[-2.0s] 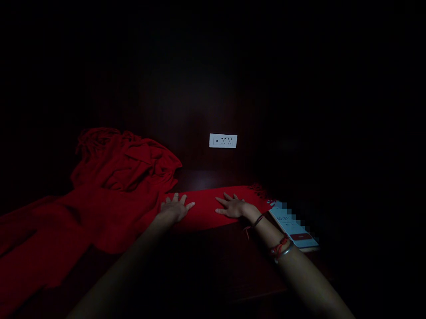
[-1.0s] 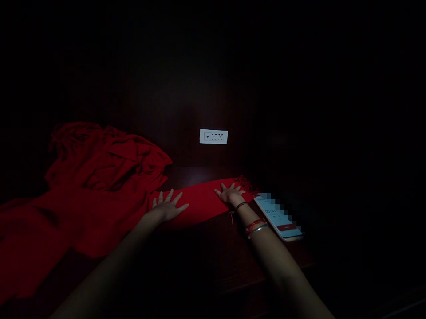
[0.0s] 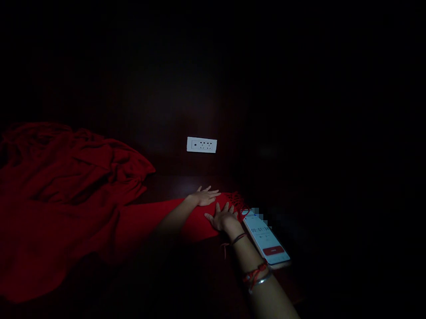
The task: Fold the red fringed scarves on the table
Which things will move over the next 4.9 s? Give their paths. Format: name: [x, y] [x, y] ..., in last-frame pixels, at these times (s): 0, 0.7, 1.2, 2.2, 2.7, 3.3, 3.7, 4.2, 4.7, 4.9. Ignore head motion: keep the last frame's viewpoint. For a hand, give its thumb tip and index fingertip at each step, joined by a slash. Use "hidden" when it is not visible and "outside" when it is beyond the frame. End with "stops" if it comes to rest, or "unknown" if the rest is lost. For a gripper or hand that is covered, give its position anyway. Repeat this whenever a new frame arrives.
long red fringed scarf: [110, 230] [109, 230] [94, 229] [88, 232] [85, 233] [82, 234] [80, 235] [78, 235] stops
left hand: [217, 199]/[222, 194] [216, 195]/[220, 191] [180, 213]/[176, 201] [161, 215]/[160, 205] [164, 212]/[164, 202] [174, 238]/[177, 215] [157, 236]/[179, 222] [164, 221]/[170, 216] [161, 225]/[166, 220] [159, 224]/[163, 224]
right hand: [204, 214]/[219, 204] [203, 216]/[217, 204] [193, 212]/[198, 200] [167, 225]/[169, 209] [181, 217]/[182, 201] [200, 208]/[203, 196] [195, 220]/[196, 203] [186, 224]/[184, 219] [183, 227]/[185, 222] [180, 229]/[181, 223]

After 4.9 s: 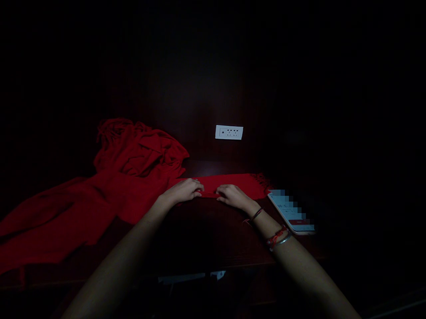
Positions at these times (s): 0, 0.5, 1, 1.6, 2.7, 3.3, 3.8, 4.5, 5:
left hand: [201, 193]/[203, 194] [197, 197]/[197, 200] [208, 192]/[210, 189] [208, 200]/[210, 191] [202, 199]/[199, 185] [200, 196]/[198, 185] [195, 191]/[191, 182] [198, 191]/[192, 182] [196, 181]/[197, 177]
right hand: [217, 199]/[217, 195] [223, 194]/[219, 196] [220, 201]/[221, 204] [220, 208]/[215, 203] [220, 191]/[222, 183] [225, 188]/[227, 181] [212, 184]/[212, 178] [226, 191]/[222, 185] [218, 207]/[213, 201]

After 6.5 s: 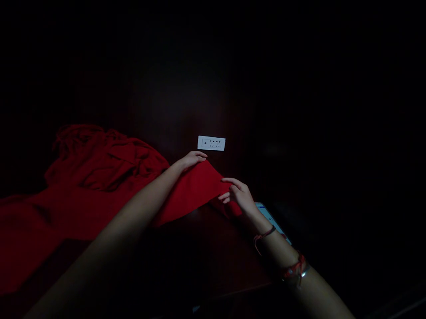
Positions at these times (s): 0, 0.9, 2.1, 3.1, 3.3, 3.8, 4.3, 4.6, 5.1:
long red fringed scarf: [136, 198] [146, 211] [135, 217] [144, 203] [144, 205] [139, 226] [141, 224] [142, 226] [145, 219]
left hand: [205, 159]/[208, 157] [188, 217]/[201, 207] [192, 229]/[203, 225] [151, 203]/[156, 200] [161, 204]/[163, 204] [153, 213]/[157, 206] [153, 200]/[151, 201] [152, 204]/[152, 203] [165, 224]/[164, 206]
right hand: [229, 186]/[222, 181] [235, 208]/[229, 199] [232, 203]/[226, 202] [203, 205]/[203, 205] [192, 216]/[189, 209] [194, 210]/[191, 207] [198, 222]/[198, 206] [198, 213]/[198, 207] [199, 215]/[201, 202]

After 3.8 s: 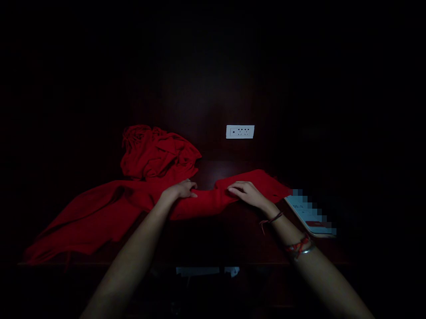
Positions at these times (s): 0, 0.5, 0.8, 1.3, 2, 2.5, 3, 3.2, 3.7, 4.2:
long red fringed scarf: [186, 203] [187, 202] [188, 204] [189, 198] [189, 190] [188, 188] [188, 190] [188, 189] [188, 192] [189, 193]
left hand: [194, 194]/[196, 189] [194, 184]/[191, 185] [193, 187]/[192, 186] [205, 204]/[203, 190] [195, 205]/[210, 200] [203, 195]/[205, 195] [196, 204]/[202, 207] [194, 206]/[200, 209] [199, 213]/[204, 212] [217, 209]/[218, 192]
right hand: [230, 192]/[226, 190] [233, 203]/[231, 191] [233, 196]/[231, 191] [233, 198]/[233, 188] [233, 204]/[226, 193] [227, 205]/[223, 197] [231, 200]/[230, 202] [236, 200]/[233, 203] [238, 202]/[238, 202] [235, 203]/[234, 192]

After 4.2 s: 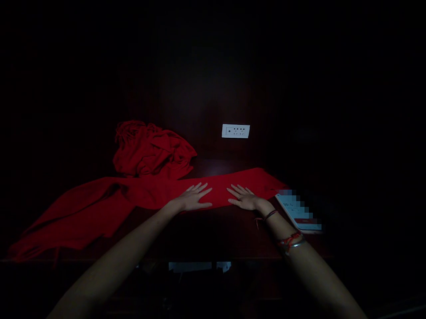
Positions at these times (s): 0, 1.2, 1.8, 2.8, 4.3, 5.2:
left hand: [210, 207]/[212, 190] [203, 207]/[201, 209] [207, 197]/[203, 184] [204, 193]/[196, 183] [131, 201]/[142, 196] [179, 197]/[185, 196]
right hand: [228, 201]/[227, 190] [222, 206]/[221, 206] [221, 202]/[219, 191] [210, 190]/[210, 182] [211, 199]/[208, 187] [203, 202]/[199, 197]

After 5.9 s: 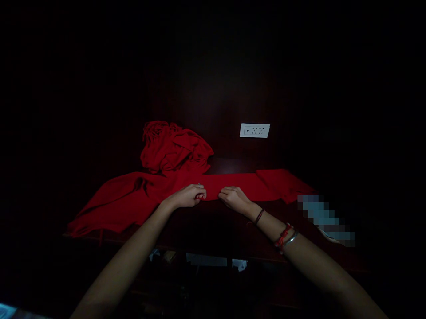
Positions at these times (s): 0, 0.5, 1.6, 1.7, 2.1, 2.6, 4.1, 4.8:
left hand: [198, 198]/[202, 201] [196, 196]/[203, 200] [200, 206]/[207, 194] [195, 203]/[206, 196] [201, 194]/[202, 195] [186, 200]/[195, 201] [170, 209]/[178, 208] [204, 199]/[203, 187]
right hand: [221, 199]/[221, 200] [221, 199]/[221, 200] [217, 205]/[213, 200] [218, 204]/[214, 201] [213, 200]/[211, 197] [212, 203]/[213, 204] [219, 205]/[215, 206] [220, 202]/[217, 190]

